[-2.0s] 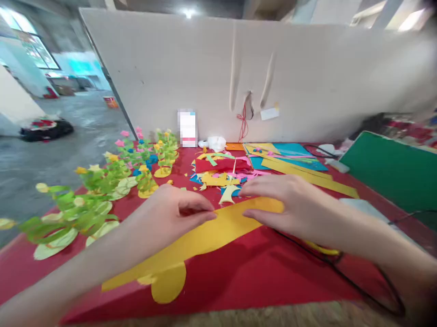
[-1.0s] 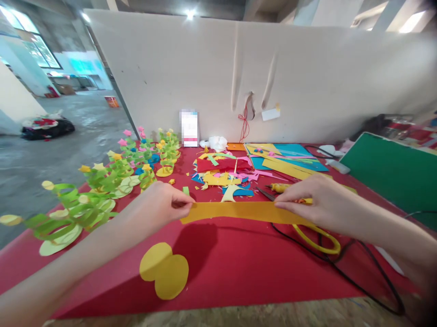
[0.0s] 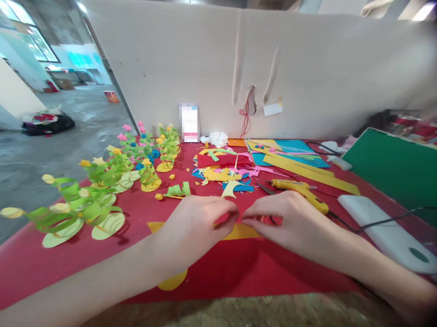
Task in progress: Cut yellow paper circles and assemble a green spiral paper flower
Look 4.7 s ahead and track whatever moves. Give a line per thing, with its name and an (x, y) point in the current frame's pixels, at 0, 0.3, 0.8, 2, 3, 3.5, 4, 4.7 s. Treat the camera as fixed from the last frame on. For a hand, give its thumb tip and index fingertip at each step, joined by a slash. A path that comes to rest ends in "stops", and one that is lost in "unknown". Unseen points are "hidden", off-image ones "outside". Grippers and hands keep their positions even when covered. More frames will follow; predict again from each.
yellow paper strip: (240, 232) (238, 238) (236, 264) (142, 255) (255, 236) (254, 240) (244, 227) (227, 217)
left hand: (232, 217)/(236, 219) (224, 220)/(226, 218) (223, 266)/(226, 250) (229, 249)/(230, 245) (243, 252)/(245, 249) (239, 243)/(244, 244) (222, 220)/(231, 226) (210, 209)/(214, 217)
right hand: (251, 219)/(245, 227) (244, 217)/(240, 222) (232, 293)/(232, 254) (249, 246)/(243, 252) (228, 183)/(228, 192) (235, 186)/(221, 163) (241, 173)/(238, 176) unknown

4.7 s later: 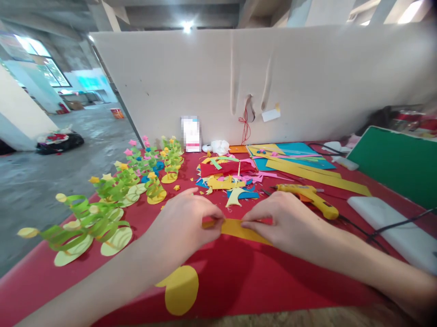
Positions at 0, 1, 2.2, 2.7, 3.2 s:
yellow paper strip: (234, 228) (249, 217) (235, 212) (232, 226) (214, 235)
left hand: (216, 220)/(221, 228) (204, 200)/(203, 207) unknown

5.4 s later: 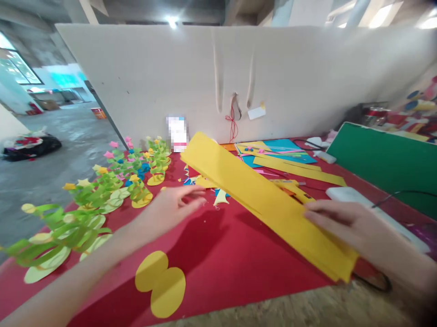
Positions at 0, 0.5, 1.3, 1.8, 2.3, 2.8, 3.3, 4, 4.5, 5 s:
yellow paper strip: hidden (217, 233) (215, 237) (215, 235) (216, 150) (208, 152) (221, 167) (230, 178) stops
scissors with red and yellow handles: (287, 211) (287, 211) (287, 209) (310, 210) (303, 198) (303, 209) (303, 209) (298, 216) stops
left hand: (199, 199)/(203, 193) (225, 241)/(226, 248) (217, 243)/(211, 250) (219, 244)/(217, 250) (199, 152)/(198, 152) (200, 156)/(198, 153) (206, 162)/(208, 159) (237, 185)/(239, 184) (231, 181)/(234, 182) (231, 183)/(234, 180)

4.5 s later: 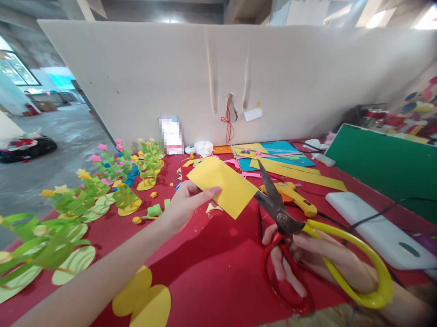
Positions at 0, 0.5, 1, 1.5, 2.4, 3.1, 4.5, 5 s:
yellow paper strip: (220, 183) (222, 186) (221, 186) (229, 195) (232, 199) (202, 161) (265, 239) (243, 236)
scissors with red and yellow handles: (294, 229) (295, 231) (295, 235) (290, 235) (287, 237) (297, 198) hidden (295, 225)
left hand: (221, 189)/(224, 189) (221, 191)/(225, 187) (219, 192)/(223, 193) (229, 203)/(231, 202) (232, 210)/(235, 212) (200, 168)/(202, 169) (245, 245)/(252, 247) (258, 289)/(271, 271)
right hand: (289, 239)/(264, 237) (288, 231)/(264, 234) (286, 246)/(268, 252) (282, 235)/(266, 254) (279, 235)/(265, 258) (293, 197)/(268, 201) unknown

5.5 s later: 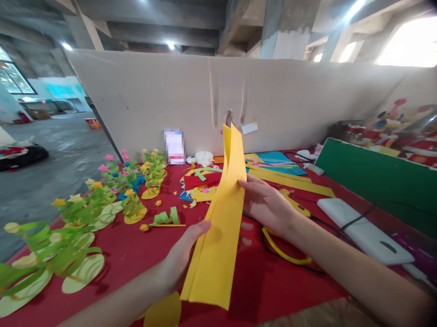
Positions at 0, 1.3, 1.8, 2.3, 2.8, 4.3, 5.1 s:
yellow paper strip: (222, 218) (214, 207) (217, 200) (217, 184) (217, 189) (219, 211) (221, 211)
right hand: (240, 182)/(235, 177) (231, 203)/(225, 209) (231, 213)/(231, 217) (234, 199)/(227, 200) (234, 198)/(226, 201) (234, 198)/(233, 205) (234, 197)/(234, 208)

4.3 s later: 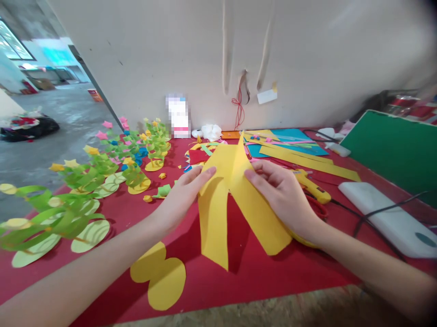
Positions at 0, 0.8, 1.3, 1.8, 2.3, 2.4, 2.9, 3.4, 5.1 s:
yellow paper strip: (229, 186) (230, 186) (234, 187) (233, 207) (216, 211) (216, 220) (223, 220) (224, 233) (222, 240)
left hand: (215, 171)/(219, 171) (215, 172)/(218, 174) (217, 174)/(220, 172) (226, 180)/(228, 173) (220, 174)/(222, 182) (222, 177)/(223, 185) (217, 173)/(219, 181) (228, 183)/(226, 185) (217, 181)/(212, 197)
right hand: (248, 172)/(247, 180) (248, 170)/(246, 184) (250, 171)/(245, 182) (250, 165)/(248, 174) (250, 165)/(248, 179) (250, 165)/(247, 177) (246, 170)/(237, 177) (252, 162)/(248, 173) (298, 130)/(293, 142)

